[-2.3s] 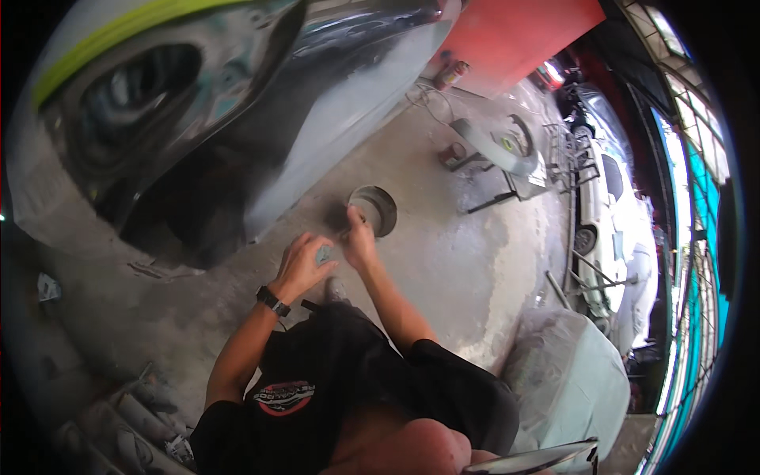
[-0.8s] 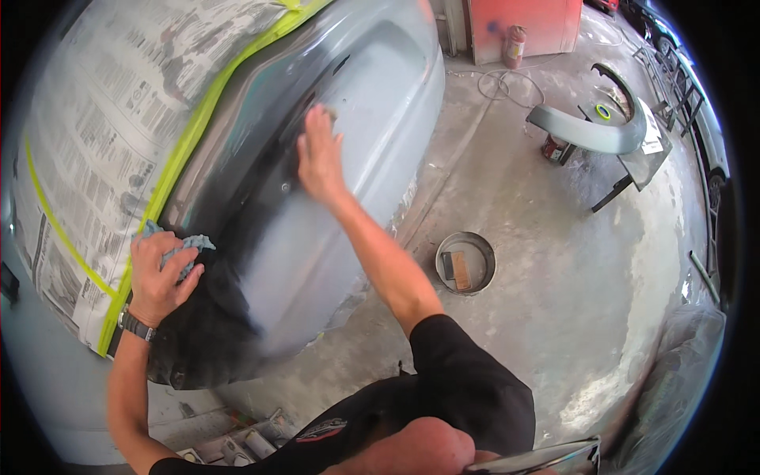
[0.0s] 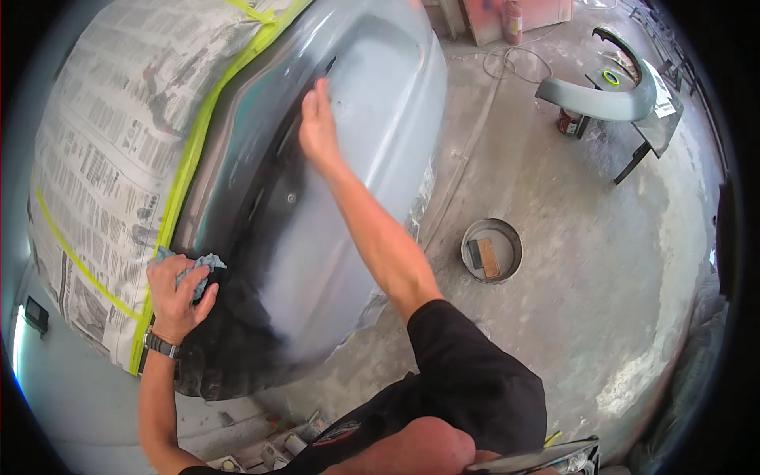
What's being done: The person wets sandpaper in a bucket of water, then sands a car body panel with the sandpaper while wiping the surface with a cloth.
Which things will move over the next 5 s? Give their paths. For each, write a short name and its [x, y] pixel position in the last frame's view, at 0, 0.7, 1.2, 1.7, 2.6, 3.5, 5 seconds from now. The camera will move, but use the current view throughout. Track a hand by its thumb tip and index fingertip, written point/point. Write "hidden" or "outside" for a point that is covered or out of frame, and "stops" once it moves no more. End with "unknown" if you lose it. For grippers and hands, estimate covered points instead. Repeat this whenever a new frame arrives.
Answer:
crumpled blue cloth: [197, 271] [197, 269] [195, 274] [194, 275] [190, 281] [186, 285] [192, 277]
dark sandpaper piece: [321, 91] [328, 87] hidden hidden [323, 110] [311, 100] [341, 38]
left hand: [209, 287]/[203, 272] [210, 287]/[203, 271] [208, 287]/[201, 270] [207, 291]/[198, 273] [203, 296]/[193, 277] [203, 301]/[190, 280] [209, 296]/[198, 276]
right hand: [308, 94]/[321, 81] [313, 95]/[322, 77] [310, 81]/[323, 68] [305, 95]/[317, 80] [299, 129]/[312, 105] [288, 122]/[306, 93] [326, 44]/[339, 34]

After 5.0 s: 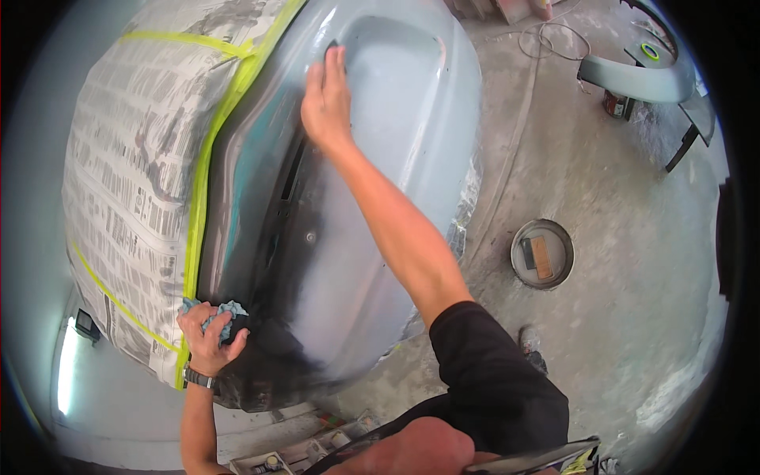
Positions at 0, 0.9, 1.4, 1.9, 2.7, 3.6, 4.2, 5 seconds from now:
crumpled blue cloth: [222, 316] [225, 303] [282, 161] [270, 127] [221, 310] [224, 314] [222, 312] [219, 309]
dark sandpaper piece: [334, 53] [330, 144] [361, 113] [320, 158] [388, 135] [420, 105] [397, 230] [370, 265]
left hand: [241, 330]/[226, 317] [229, 314]/[223, 292] [286, 156]/[274, 150] [303, 130]/[297, 120] [237, 316]/[227, 303] [235, 319]/[226, 307] [239, 307]/[223, 301] [224, 305]/[212, 297]
right hand: [316, 65]/[333, 48] [309, 173]/[320, 136] [331, 155]/[336, 117] [290, 191]/[305, 156] [367, 156]/[383, 128] [407, 124]/[415, 103] [389, 252]/[391, 222] [365, 285]/[365, 258]

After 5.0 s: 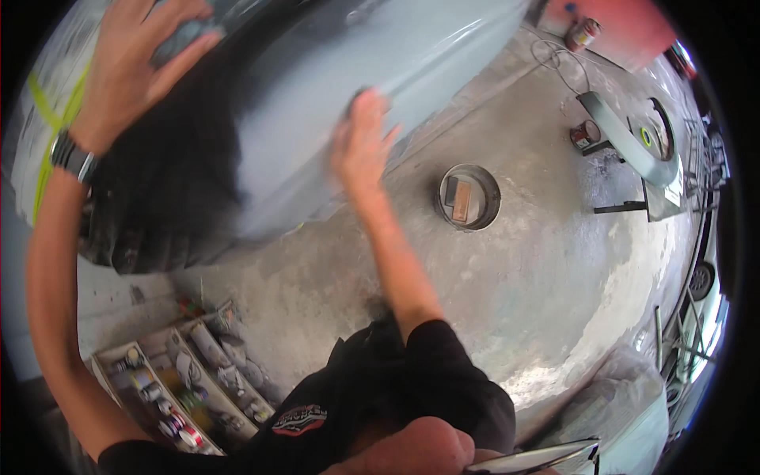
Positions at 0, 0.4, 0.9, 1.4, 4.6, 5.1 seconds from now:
dark sandpaper piece: [362, 103] [385, 79] [397, 33] outside [283, 185] [245, 231]
left hand: [189, 39]/[192, 9] [187, 54]/[192, 23] [188, 58]/[192, 28] [195, 55]/[199, 22] unknown
right hand: [340, 124]/[363, 93] [371, 83]/[394, 59] [375, 52]/[393, 25] outside [250, 209]/[282, 191] [210, 238]/[240, 216]

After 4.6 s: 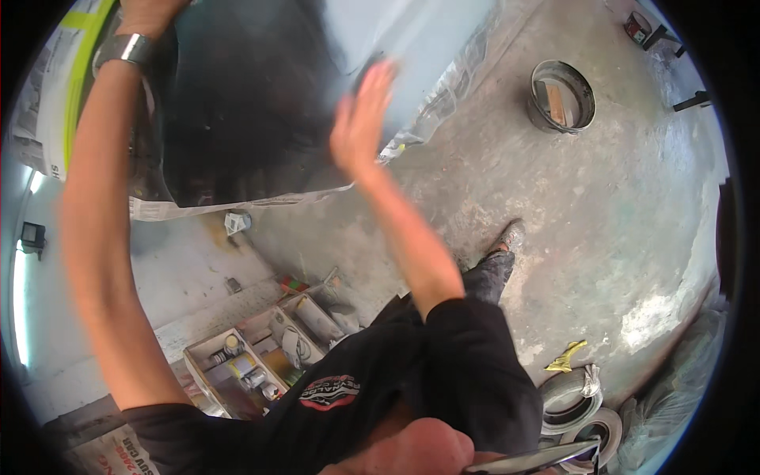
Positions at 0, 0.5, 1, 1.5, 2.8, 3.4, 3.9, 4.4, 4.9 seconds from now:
dark sandpaper piece: [374, 72] [341, 132] [389, 48] [443, 8] [430, 4] outside outside outside [442, 3]
right hand: [340, 111]/[375, 78] [296, 155]/[330, 112] [358, 81]/[392, 51] [406, 22]/[428, 3] [412, 19]/outside outside outside [431, 5]/outside [414, 20]/[438, 0]

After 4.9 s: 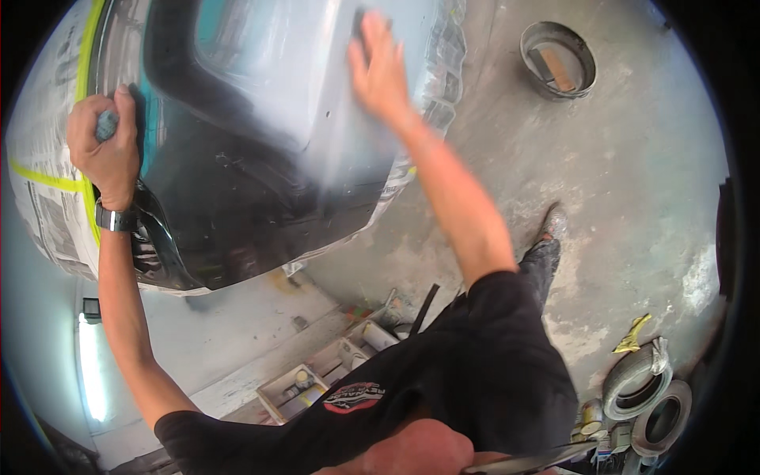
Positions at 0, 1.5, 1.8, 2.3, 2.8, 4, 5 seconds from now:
dark sandpaper piece: [368, 26] [372, 71] [372, 69] [373, 70] [356, 124] [344, 124] [402, 76]
left hand: [126, 87]/[116, 103] [119, 89]/[107, 105] [121, 89]/[107, 106] [117, 93]/[106, 108] [122, 90]/[111, 106] [113, 99]/[105, 109] [127, 87]/[118, 108]
right hand: [349, 58]/[364, 25] [327, 114]/[381, 55] [329, 117]/[384, 54] [332, 120]/[385, 56] [330, 166]/[356, 122] [324, 153]/[348, 112] [377, 95]/[406, 74]

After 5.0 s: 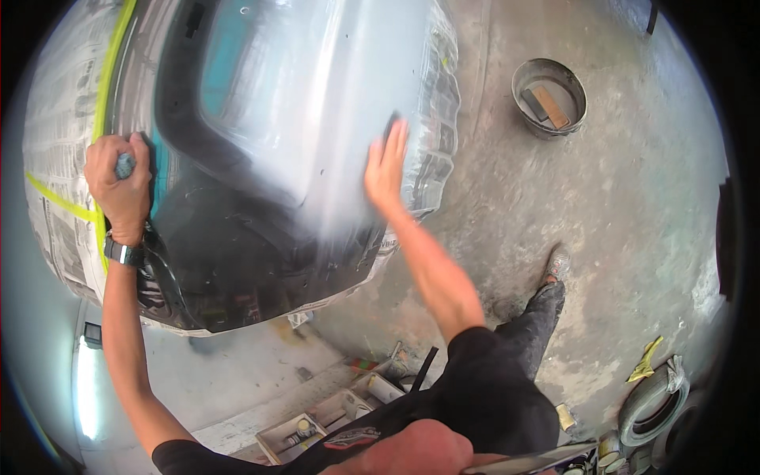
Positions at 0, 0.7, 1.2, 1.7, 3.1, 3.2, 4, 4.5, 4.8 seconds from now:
crumpled blue cloth: [123, 165] [104, 166] [117, 164] [103, 169] [117, 156] [119, 155] [124, 169] [119, 182] [116, 188]
dark sandpaper piece: [394, 129] [374, 205] [375, 227] [365, 226] [355, 173] [342, 250] [410, 43] [378, 29] [347, 117]
right hand: [370, 150]/[398, 127] [362, 220]/[383, 195] [358, 231]/[381, 207] [354, 233]/[378, 206] [344, 208]/[355, 175] [335, 260]/[338, 230] [390, 66]/[405, 46] [370, 57]/[375, 33] [342, 135]/[348, 100]

